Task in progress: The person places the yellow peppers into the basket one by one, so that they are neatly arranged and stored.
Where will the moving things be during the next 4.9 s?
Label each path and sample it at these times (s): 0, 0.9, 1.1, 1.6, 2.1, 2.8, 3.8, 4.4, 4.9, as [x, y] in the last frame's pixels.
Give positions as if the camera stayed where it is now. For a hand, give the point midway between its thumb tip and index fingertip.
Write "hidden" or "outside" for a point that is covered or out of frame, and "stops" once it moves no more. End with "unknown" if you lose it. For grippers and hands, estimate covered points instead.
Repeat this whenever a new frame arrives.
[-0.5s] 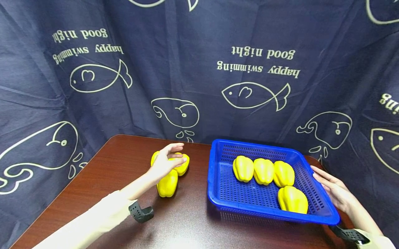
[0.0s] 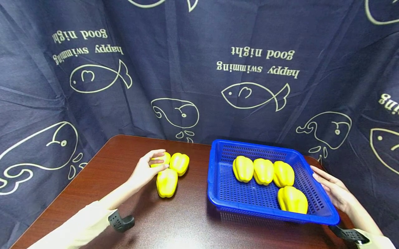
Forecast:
yellow bell pepper: [167, 183] [167, 183] [169, 184] [170, 186] [170, 185] [173, 187] [184, 178] [198, 171] [215, 169]
left hand: [166, 160] [163, 174] [163, 175] [165, 178] [167, 178] [169, 179] [177, 170] [192, 163] [211, 161]

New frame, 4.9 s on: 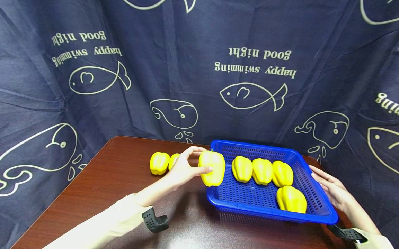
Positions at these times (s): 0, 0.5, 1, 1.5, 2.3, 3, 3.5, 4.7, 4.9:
yellow bell pepper: [212, 168] [227, 167] [238, 168] [249, 169] [262, 178] [268, 190] [266, 190] [266, 194] [266, 194]
left hand: [209, 161] [226, 159] [237, 160] [248, 161] [262, 172] [268, 183] [266, 185] [266, 191] [264, 192]

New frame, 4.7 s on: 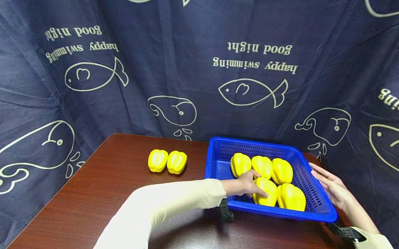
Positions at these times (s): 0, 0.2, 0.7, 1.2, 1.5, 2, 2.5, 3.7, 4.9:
left hand: [265, 189] [263, 190] [265, 188] [263, 182] [260, 176] [248, 168] [227, 153] [168, 147] [151, 150]

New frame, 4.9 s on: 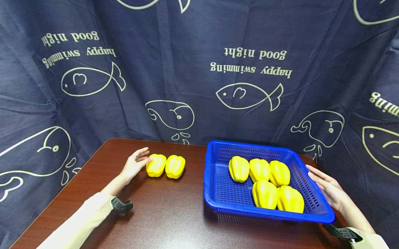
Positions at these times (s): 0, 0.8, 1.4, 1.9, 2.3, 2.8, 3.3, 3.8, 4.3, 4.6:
yellow bell pepper: [156, 165] [156, 165] [156, 166] [155, 167] [155, 169] [154, 172] [156, 177] [168, 176] [186, 173] [197, 170]
left hand: [149, 154] [154, 158] [154, 160] [153, 161] [152, 162] [151, 166] [153, 171] [166, 170] [183, 166] [195, 163]

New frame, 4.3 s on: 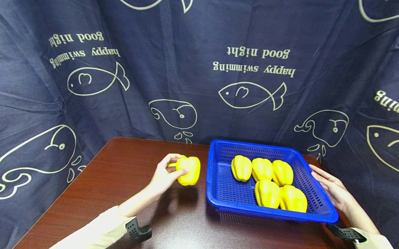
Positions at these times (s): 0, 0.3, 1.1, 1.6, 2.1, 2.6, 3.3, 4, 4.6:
yellow bell pepper: [188, 171] [199, 168] [222, 164] [236, 166] [242, 175] [246, 182] [247, 188] stops
left hand: [185, 165] [197, 162] [220, 158] [234, 160] [242, 169] [247, 176] [247, 183] [247, 181] [242, 168]

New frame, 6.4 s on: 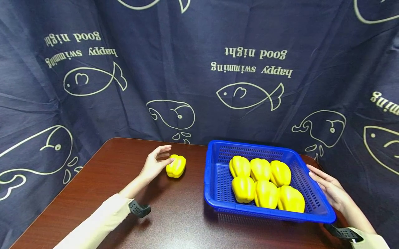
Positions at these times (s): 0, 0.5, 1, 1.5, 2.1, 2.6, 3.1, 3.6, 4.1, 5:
yellow bell pepper: [176, 166] [176, 166] [176, 166] [176, 166] [175, 168] [178, 168] [178, 168] [181, 166] [184, 161] [201, 150]
left hand: [172, 154] [171, 156] [174, 158] [174, 160] [175, 163] [178, 164] [178, 164] [181, 161] [184, 157] [201, 145]

